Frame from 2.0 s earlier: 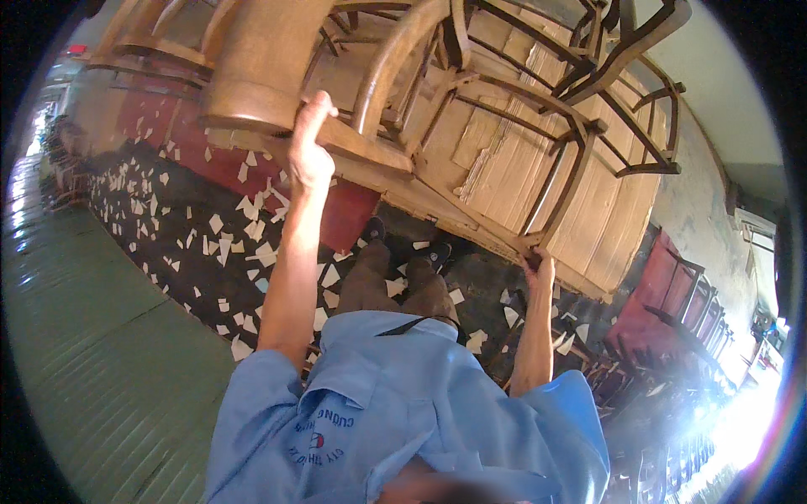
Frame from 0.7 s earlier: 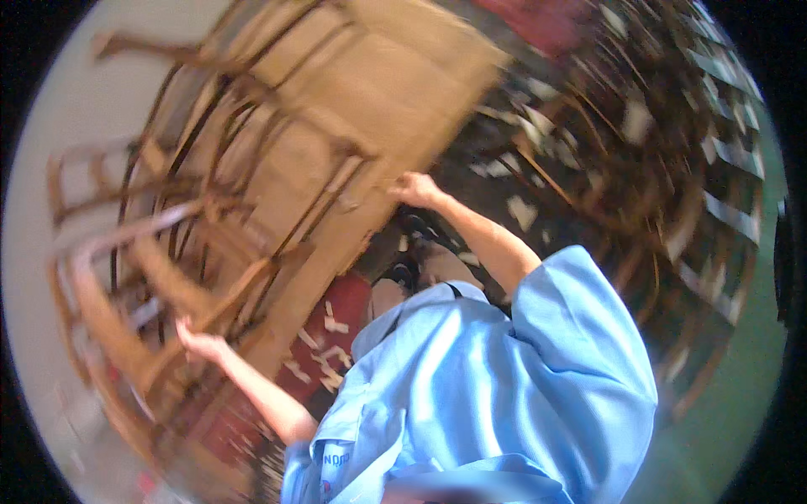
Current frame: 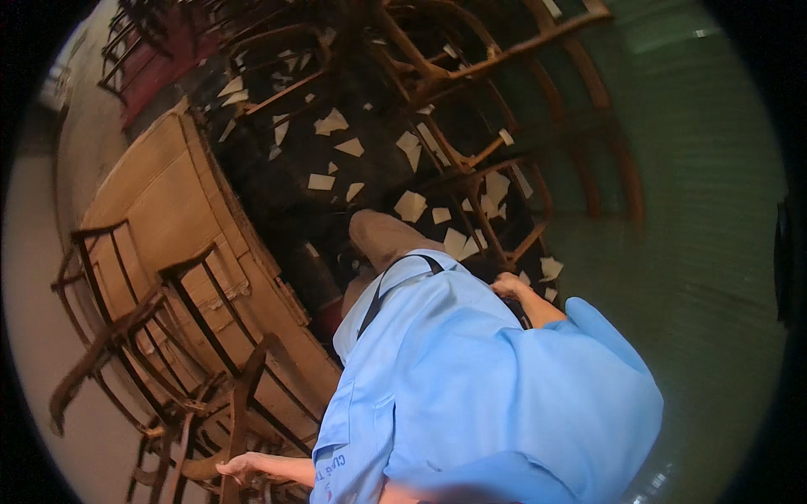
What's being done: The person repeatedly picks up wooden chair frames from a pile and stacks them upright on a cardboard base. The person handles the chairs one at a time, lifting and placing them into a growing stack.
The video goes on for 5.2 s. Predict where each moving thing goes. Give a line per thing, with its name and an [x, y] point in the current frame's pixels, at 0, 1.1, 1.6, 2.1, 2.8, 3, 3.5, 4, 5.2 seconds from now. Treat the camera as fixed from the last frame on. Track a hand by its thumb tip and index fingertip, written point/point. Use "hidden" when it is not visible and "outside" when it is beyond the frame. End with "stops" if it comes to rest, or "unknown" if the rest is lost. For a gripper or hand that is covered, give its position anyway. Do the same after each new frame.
wooden chair frame: [237, 378] [206, 364] stops
wooden chair frame: [536, 202] [536, 202] [544, 199] [546, 221] [524, 264] [528, 273] [533, 288] [516, 267] [361, 295]
left hand: [247, 404]/[253, 405] [370, 319]/[350, 325] [366, 326]/[351, 333] [388, 236]/[374, 228] [462, 305]/[451, 291] [493, 326]/[483, 311] [590, 348]/[588, 329] [622, 360]/[621, 320] [502, 341]/[452, 300]
right hand: [487, 286]/[495, 284] [629, 168]/[617, 174] [636, 164]/[627, 167] [651, 217]/[638, 207] [643, 350]/[632, 331] [642, 355]/[631, 335] [649, 337]/[633, 315] [633, 295]/[615, 278] [497, 288]/[496, 292]

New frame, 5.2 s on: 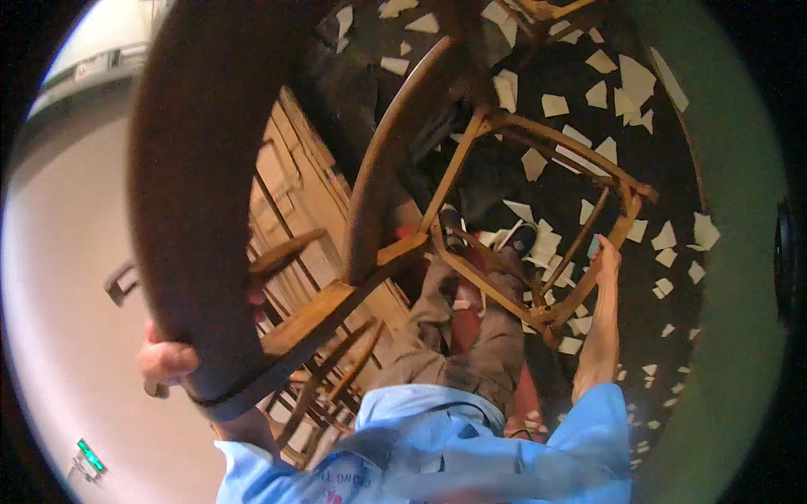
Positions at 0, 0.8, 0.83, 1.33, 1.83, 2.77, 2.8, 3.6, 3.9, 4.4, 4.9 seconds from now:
wooden chair frame: [410, 202] [117, 279] [114, 284] [106, 267] [126, 251] [163, 201] [164, 199] [171, 205] [178, 209] [182, 204] [185, 188]
left hand: [173, 348]/[202, 228] [138, 422]/[131, 371] [140, 423]/[133, 373] [150, 455]/[167, 422] [149, 400]/[168, 365] [77, 278]/[105, 284] [77, 272]/[105, 280] [97, 277]/[115, 279] [105, 289]/[119, 282] [103, 293]/[111, 281] [233, 180]/[249, 183]

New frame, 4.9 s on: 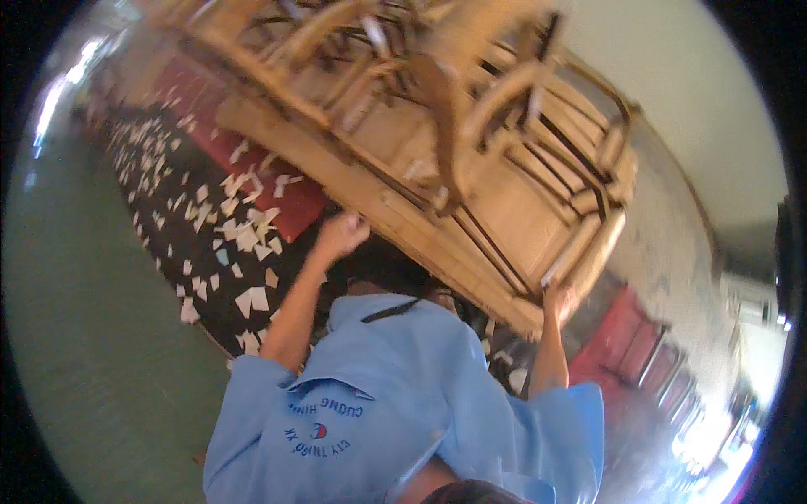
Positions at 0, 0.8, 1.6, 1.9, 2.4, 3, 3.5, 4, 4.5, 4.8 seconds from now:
cardboard-lined cart with metal handle: [403, 157] [403, 157] [403, 157] [403, 157] [403, 157] [403, 157] [403, 157] [195, 16] [200, 12] [219, 4]
left hand: [362, 232]/[354, 231] [276, 296]/[281, 298] [215, 264]/[221, 268] [200, 230]/[207, 233] [145, 183]/[148, 187] [150, 137]/[150, 140] [164, 76]/[163, 80] outside outside outside
right hand: [556, 279]/[569, 286] [376, 253]/[390, 248] [252, 152]/[261, 145] [217, 132]/[225, 128] [201, 109]/[209, 106] [152, 53]/[156, 50] [178, 15]/[180, 11] [191, 22]/[190, 28] [186, 30]/[185, 34] [183, 35]/[182, 38]

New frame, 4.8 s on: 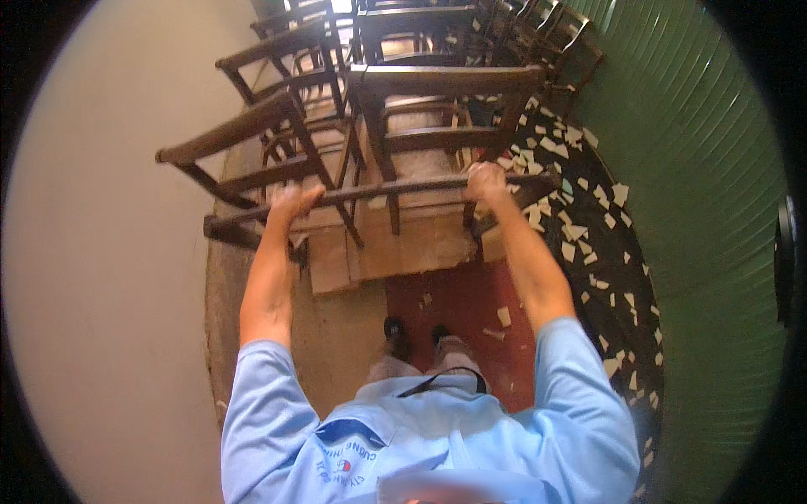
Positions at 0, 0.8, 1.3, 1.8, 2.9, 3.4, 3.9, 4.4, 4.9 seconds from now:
cardboard-lined cart with metal handle: [385, 164] [421, 179] [437, 195] [441, 246] [530, 461] [641, 419] [700, 346] [740, 274] [748, 221]
left hand: [310, 201]/[307, 185] [295, 207]/[295, 205] [294, 216]/[274, 222] [295, 274]/[268, 282] [361, 499]/outside outside outside [726, 399]/[717, 402] [760, 297]/[757, 321]
right hand: [472, 185]/[476, 182] [468, 209]/[471, 203] [468, 240]/[473, 233] [493, 314]/[503, 302] [615, 456]/[624, 445] [681, 422]/[685, 413] [731, 349]/[733, 345] [748, 279]/[749, 276] [744, 218]/[743, 212]

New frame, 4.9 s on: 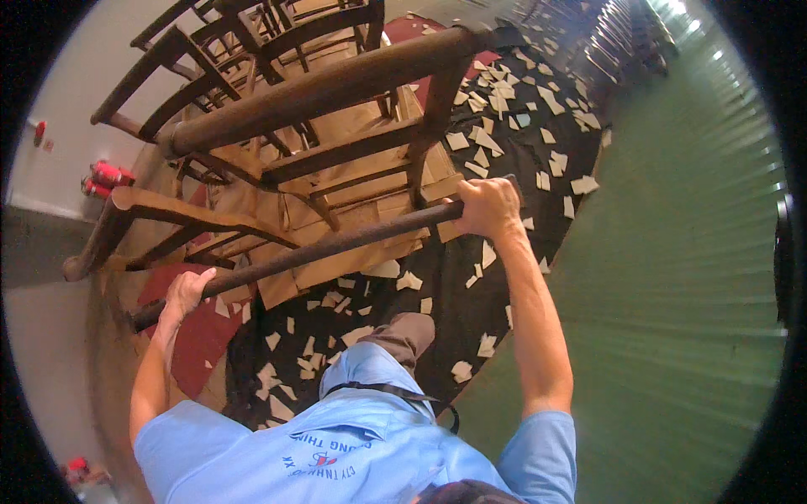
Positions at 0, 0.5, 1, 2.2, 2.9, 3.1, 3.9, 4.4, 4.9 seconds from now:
cardboard-lined cart with metal handle: [322, 170] [485, 93] [561, 48] outside outside outside outside outside outside
left hand: [215, 269]/[211, 296] [445, 198]/[425, 238] [578, 113]/[574, 136] [592, 3]/[598, 8] outside outside outside outside outside
right hand: [452, 205]/[472, 198] [588, 120]/[598, 116] [604, 61]/[606, 55] outside outside outside outside outside outside

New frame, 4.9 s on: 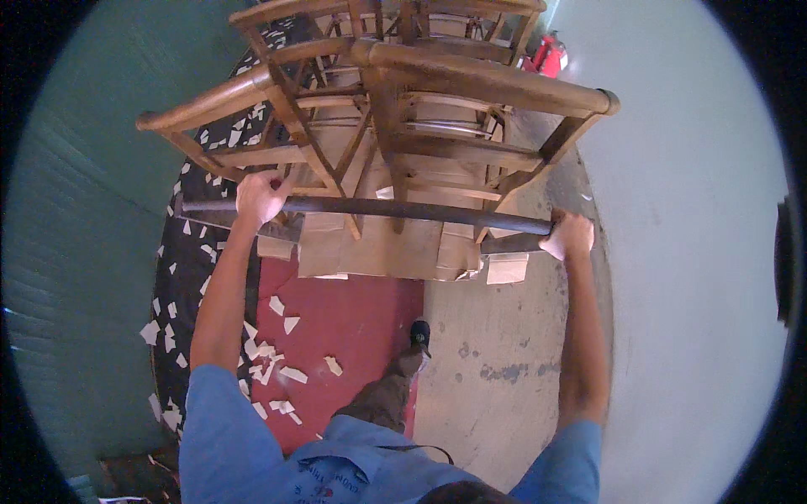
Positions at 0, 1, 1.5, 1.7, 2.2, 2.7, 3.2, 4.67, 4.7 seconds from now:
cardboard-lined cart with metal handle: [385, 157] [400, 55] [406, 35] [396, 26] [393, 1] outside outside outside outside
left hand: [289, 181]/[281, 186] [328, 73]/[319, 78] [316, 52]/[307, 58] [311, 46]/[304, 51] [344, 8]/[337, 13] outside outside outside outside
right hand: [547, 240]/[554, 227] [518, 109]/[524, 103] [481, 67]/[487, 62] [467, 52]/[474, 49] [482, 26]/[486, 23] [494, 14]/[498, 12] outside outside outside

